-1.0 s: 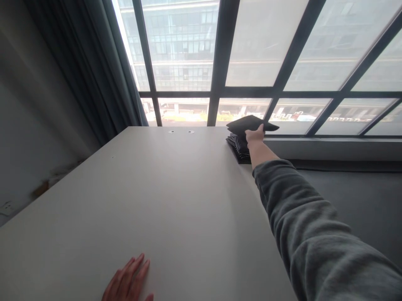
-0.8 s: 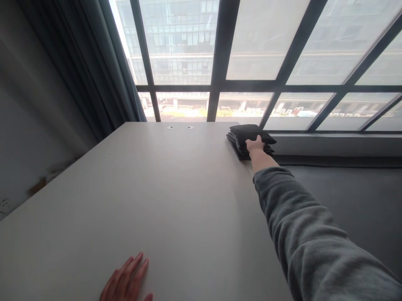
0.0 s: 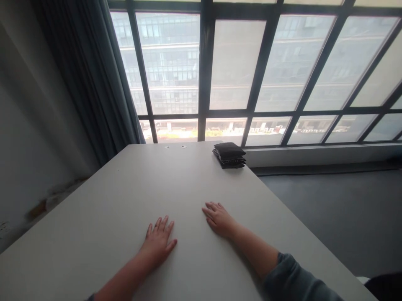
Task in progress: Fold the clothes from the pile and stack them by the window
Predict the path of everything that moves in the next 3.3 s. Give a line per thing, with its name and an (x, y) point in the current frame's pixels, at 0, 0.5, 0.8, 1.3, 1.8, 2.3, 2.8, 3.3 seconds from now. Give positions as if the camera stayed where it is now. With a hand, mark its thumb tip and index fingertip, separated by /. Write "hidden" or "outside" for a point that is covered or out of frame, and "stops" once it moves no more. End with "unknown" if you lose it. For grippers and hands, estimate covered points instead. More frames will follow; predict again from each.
left hand: (172, 240)/(172, 223) (173, 229)/(173, 213) (173, 232)/(175, 216) stops
right hand: (208, 219)/(202, 210) (203, 233)/(198, 217) (202, 233)/(197, 216) (202, 233)/(197, 216) (202, 233)/(196, 216) (203, 233)/(196, 216) (203, 233)/(196, 217) (203, 228)/(196, 214)

